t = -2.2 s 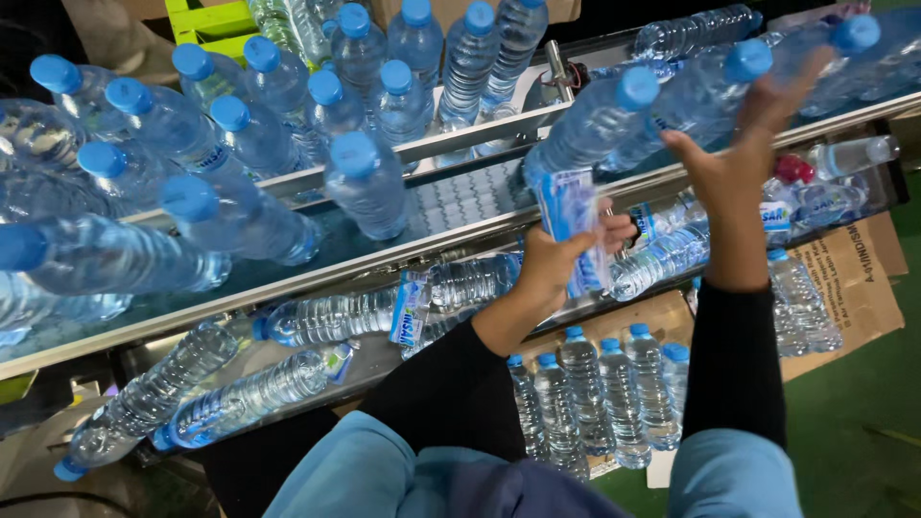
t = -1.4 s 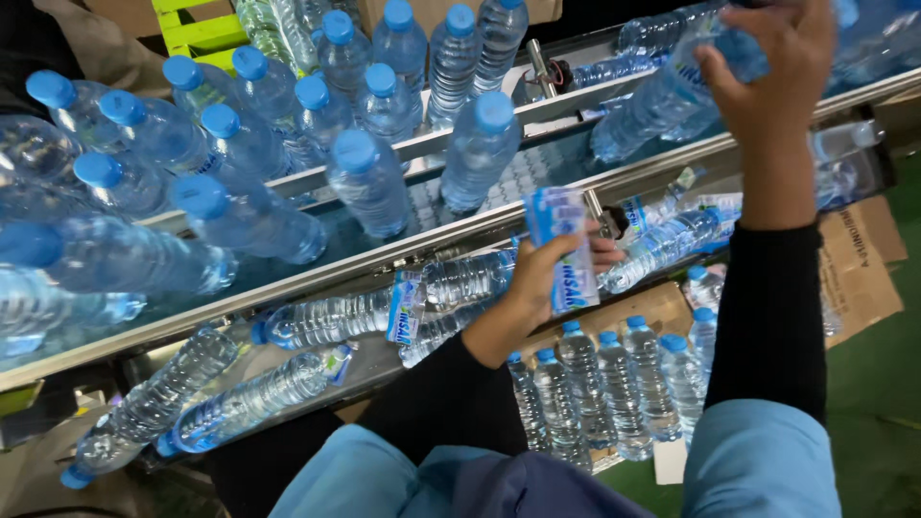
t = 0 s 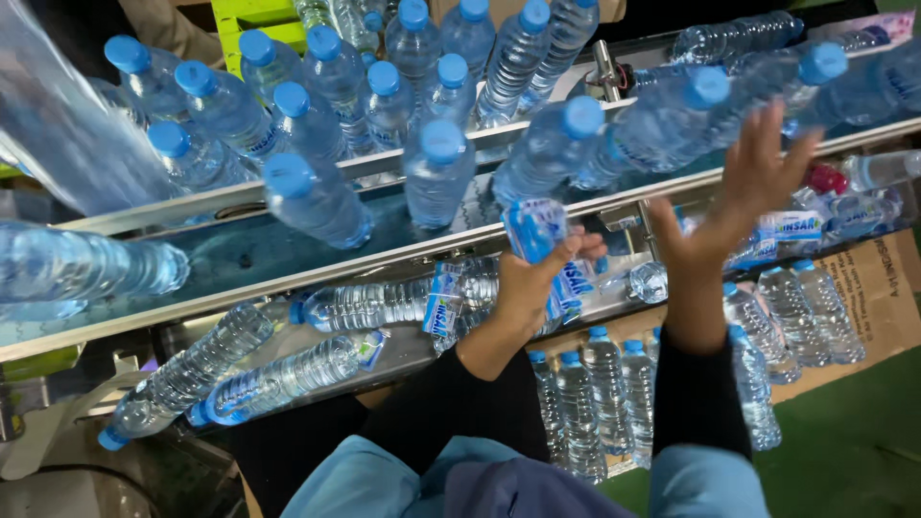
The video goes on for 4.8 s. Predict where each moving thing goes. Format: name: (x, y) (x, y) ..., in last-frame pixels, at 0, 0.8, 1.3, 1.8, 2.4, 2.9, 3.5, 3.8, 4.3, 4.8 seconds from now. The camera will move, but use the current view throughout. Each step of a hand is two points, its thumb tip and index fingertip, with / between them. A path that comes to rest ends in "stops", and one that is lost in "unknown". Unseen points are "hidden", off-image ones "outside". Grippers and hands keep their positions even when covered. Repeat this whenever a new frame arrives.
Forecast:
stack of blue and white label sleeves: (548, 256) (557, 256) (550, 256) (497, 249) (398, 281) (368, 289) (357, 296) (376, 291) (342, 306) (359, 299)
clear blue label sleeve: hidden hidden (619, 223) (611, 136) hidden hidden hidden hidden hidden hidden
clear blue label sleeve: hidden hidden hidden hidden (376, 335) (229, 217) (232, 302) (232, 302) hidden hidden
clear blue label sleeve: hidden hidden hidden hidden hidden hidden hidden (387, 305) (266, 190) (358, 216)
left hand: (579, 240)/(585, 232) (576, 254)/(586, 229) (581, 220)/(579, 235) (522, 248)/(527, 216) (408, 258)/(406, 274) (353, 267)/(401, 261) (371, 282)/(383, 261) (379, 279)/(395, 265) (346, 285)/(361, 264) (378, 283)/(376, 282)
right hand: (652, 193)/(792, 143) (636, 136)/(783, 63) (650, 207)/(658, 207) (588, 129)/(685, 64) (443, 245)/(452, 252) (387, 188)/(394, 187) (412, 239)/(474, 168) (388, 287)/(394, 292) (255, 158)/(272, 156) (389, 276)/(458, 199)

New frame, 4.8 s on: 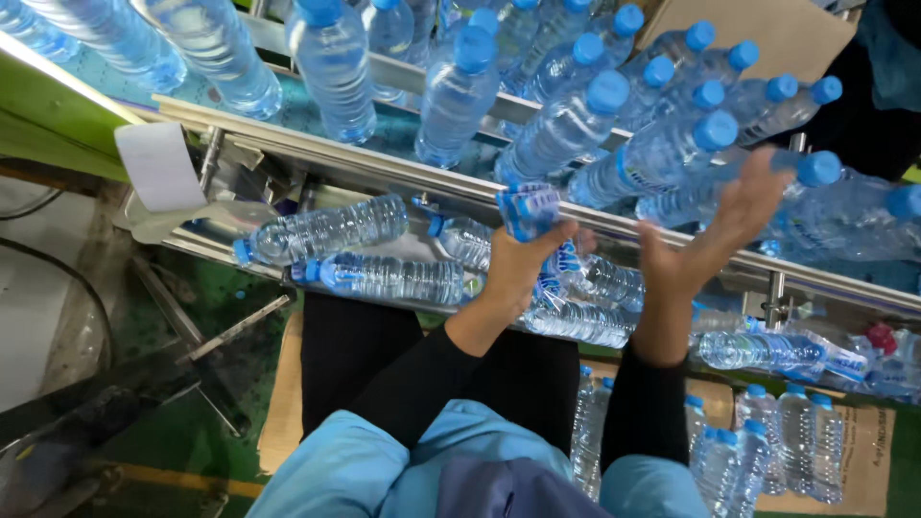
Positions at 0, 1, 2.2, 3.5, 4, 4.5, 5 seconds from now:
stack of blue and white label sleeves: (540, 235) (577, 248) (620, 249) (573, 236) (568, 235) (553, 238) (548, 230)
clear blue label sleeve: hidden hidden hidden (700, 111) (704, 180) hidden hidden
clear blue label sleeve: hidden hidden hidden hidden (593, 229) (630, 103) (654, 165)
left hand: (571, 228)/(561, 228) (597, 244)/(618, 237) (641, 229)/(654, 243) (590, 215)/(605, 225) (606, 235)/(595, 231) (568, 215)/(587, 224) (585, 230)/(578, 224)
right hand: (636, 220)/(778, 182) (775, 133)/(770, 140) (773, 237)/(793, 245) (672, 117)/(718, 99) (601, 244)/(620, 241) (630, 112)/(698, 62) (585, 227)/(610, 215)

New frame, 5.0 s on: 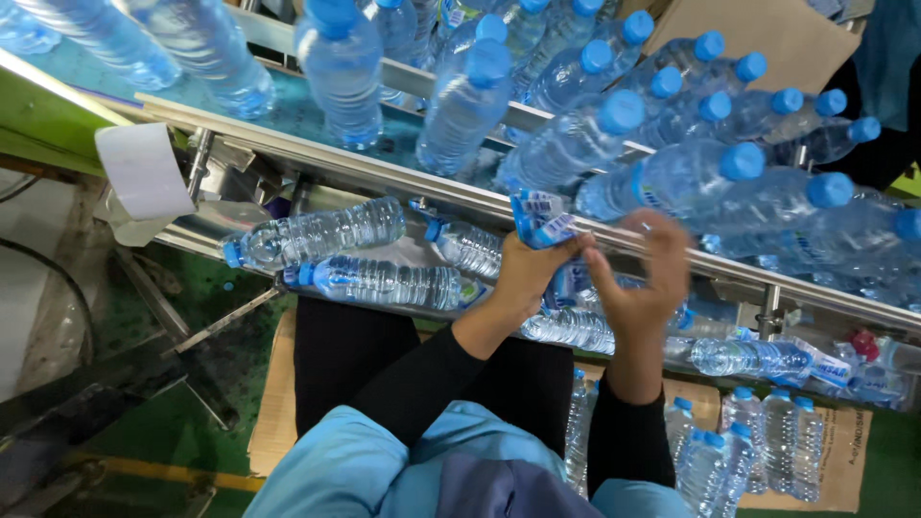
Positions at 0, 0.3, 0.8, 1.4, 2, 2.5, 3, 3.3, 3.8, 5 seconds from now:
stack of blue and white label sleeves: (548, 239) (550, 246) (566, 252) (551, 248) (538, 238) (497, 221) (502, 214) (514, 226) (517, 233) (603, 247)
clear blue label sleeve: hidden (708, 174) (672, 177) hidden hidden hidden hidden hidden hidden hidden
clear blue label sleeve: hidden hidden hidden (680, 153) (642, 172) hidden hidden hidden hidden hidden
clear blue label sleeve: hidden hidden hidden hidden hidden (572, 120) (571, 166) (571, 166) (571, 166) hidden
clear blue label sleeve: hidden hidden hidden hidden hidden hidden hidden (550, 231) (731, 138) hidden
left hand: (586, 241)/(579, 234) (567, 235)/(581, 235) (595, 257)/(607, 237) (563, 229)/(586, 232) (572, 238)/(572, 229) (508, 209)/(535, 217) (530, 218)/(538, 197) (537, 231)/(535, 227) (534, 221)/(556, 226) (642, 264)/(644, 255)
right hand: (589, 241)/(615, 230) (717, 179)/(719, 192) (659, 191)/(801, 184) (693, 168)/(702, 172) (636, 246)/(723, 203) (606, 108)/(610, 112) (596, 210)/(697, 161) (569, 247)/(591, 243) (756, 153)/(742, 151) (738, 233)/(882, 249)

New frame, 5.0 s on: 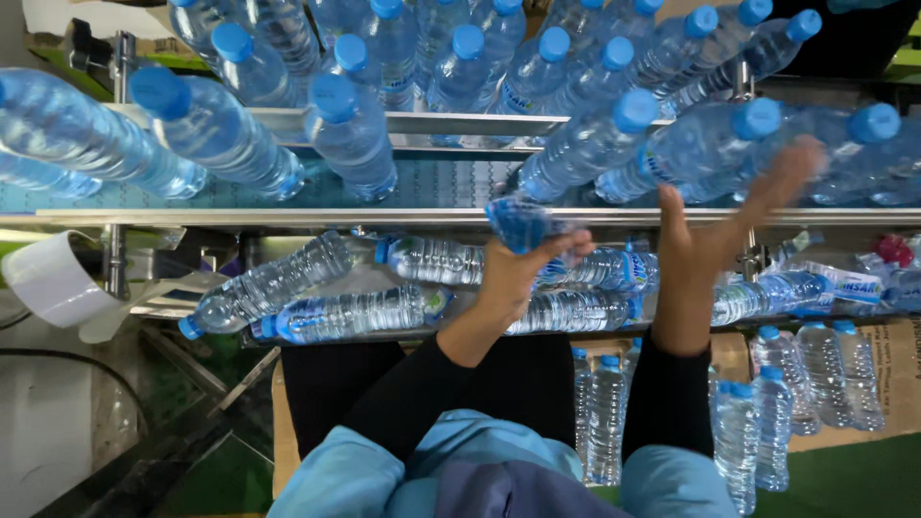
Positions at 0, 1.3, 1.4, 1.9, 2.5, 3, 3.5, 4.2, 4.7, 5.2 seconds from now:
stack of blue and white label sleeves: (530, 233) (535, 226) (544, 227) (514, 244) (520, 237) (525, 247) (522, 248) (483, 248) (509, 243) (525, 250)
clear blue label sleeve: hidden hidden hidden (564, 110) (627, 158) hidden hidden hidden hidden hidden
clear blue label sleeve: hidden hidden hidden hidden hidden (667, 103) (694, 149) hidden hidden hidden
clear blue label sleeve: hidden hidden hidden hidden hidden hidden hidden (667, 145) (638, 154) hidden
left hand: (571, 241)/(574, 230) (575, 234)/(573, 228) (582, 239)/(570, 227) (521, 224)/(543, 230) (553, 242)/(547, 239) (541, 235)/(565, 238) (547, 244)/(560, 227) (485, 225)/(512, 229) (532, 233)/(542, 221) (552, 237)/(545, 237)
right hand: (661, 185)/(810, 166) (730, 208)/(850, 195) (583, 249)/(615, 212) (560, 110)/(577, 93) (555, 248)/(563, 245) (643, 101)/(673, 84) (655, 150)/(812, 122) (685, 166)/(689, 178) (626, 161)/(775, 105) (548, 262)/(560, 245)

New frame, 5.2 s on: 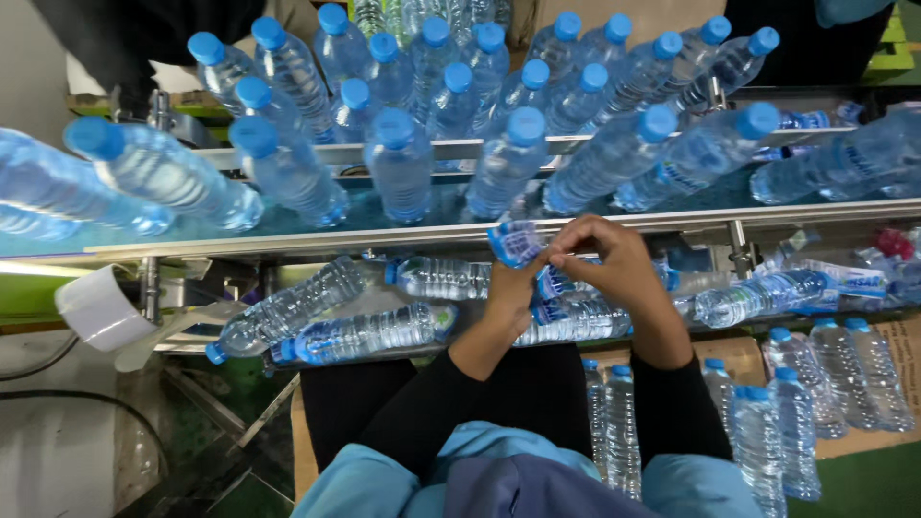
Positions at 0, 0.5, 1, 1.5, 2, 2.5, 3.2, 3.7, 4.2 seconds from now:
stack of blue and white label sleeves: (528, 262) (519, 252) (541, 264) (549, 267) (575, 249) (589, 257) (588, 240) (572, 250) (573, 249)
clear blue label sleeve: (548, 276) (600, 225) (701, 110) (748, 135) (782, 153) hidden hidden hidden hidden
clear blue label sleeve: hidden hidden hidden hidden hidden (726, 128) (744, 158) hidden hidden
clear blue label sleeve: hidden hidden hidden hidden hidden hidden hidden (669, 111) (783, 114)
left hand: (553, 248)/(546, 248) (527, 232)/(550, 235) (552, 241)/(566, 243) (567, 259)/(580, 247) (612, 249)/(605, 243) (606, 233)/(619, 242) (626, 231)/(612, 228) (595, 237)/(611, 235) (592, 237)/(613, 221)
right hand: (549, 268)/(560, 252) (627, 218)/(620, 211) (673, 127)/(682, 124) (730, 126)/(804, 74) (705, 247)/(785, 213) (739, 131)/(743, 134) (628, 241)/(642, 229) (654, 118)/(664, 113) (801, 133)/(811, 126)

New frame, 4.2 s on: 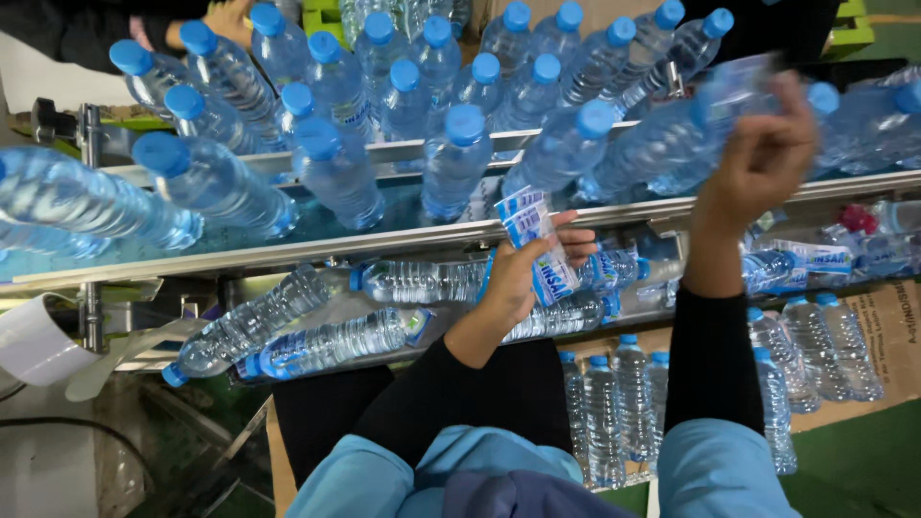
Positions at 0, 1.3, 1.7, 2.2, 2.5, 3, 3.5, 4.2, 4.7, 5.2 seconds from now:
stack of blue and white label sleeves: (537, 245) (532, 249) (528, 237) (514, 252) (512, 252) (531, 259) (564, 265) (630, 245) (619, 254) (590, 245)
clear blue label sleeve: hidden hidden (553, 257) (608, 106) (673, 124) (728, 112) (791, 104) (838, 131) hidden hidden
clear blue label sleeve: hidden hidden hidden hidden hidden hidden hidden (679, 252) (753, 108) (770, 140)
left hand: (555, 232)/(575, 215) (552, 241)/(567, 220) (557, 230)/(550, 229) (532, 242)/(551, 228) (534, 245)/(550, 225) (552, 250)/(568, 231) (586, 257)/(604, 238) (665, 226)/(652, 225) (643, 261)/(660, 225) (622, 229)/(612, 234)
right hand: (753, 117)/(762, 110) (648, 136)/(715, 83) (564, 251)/(572, 245) (587, 111)/(598, 91) (688, 119)/(691, 118) (724, 111)/(752, 101) (787, 93)/(818, 77) (689, 245)/(701, 254) (743, 106)/(796, 70) (633, 241)/(638, 243)

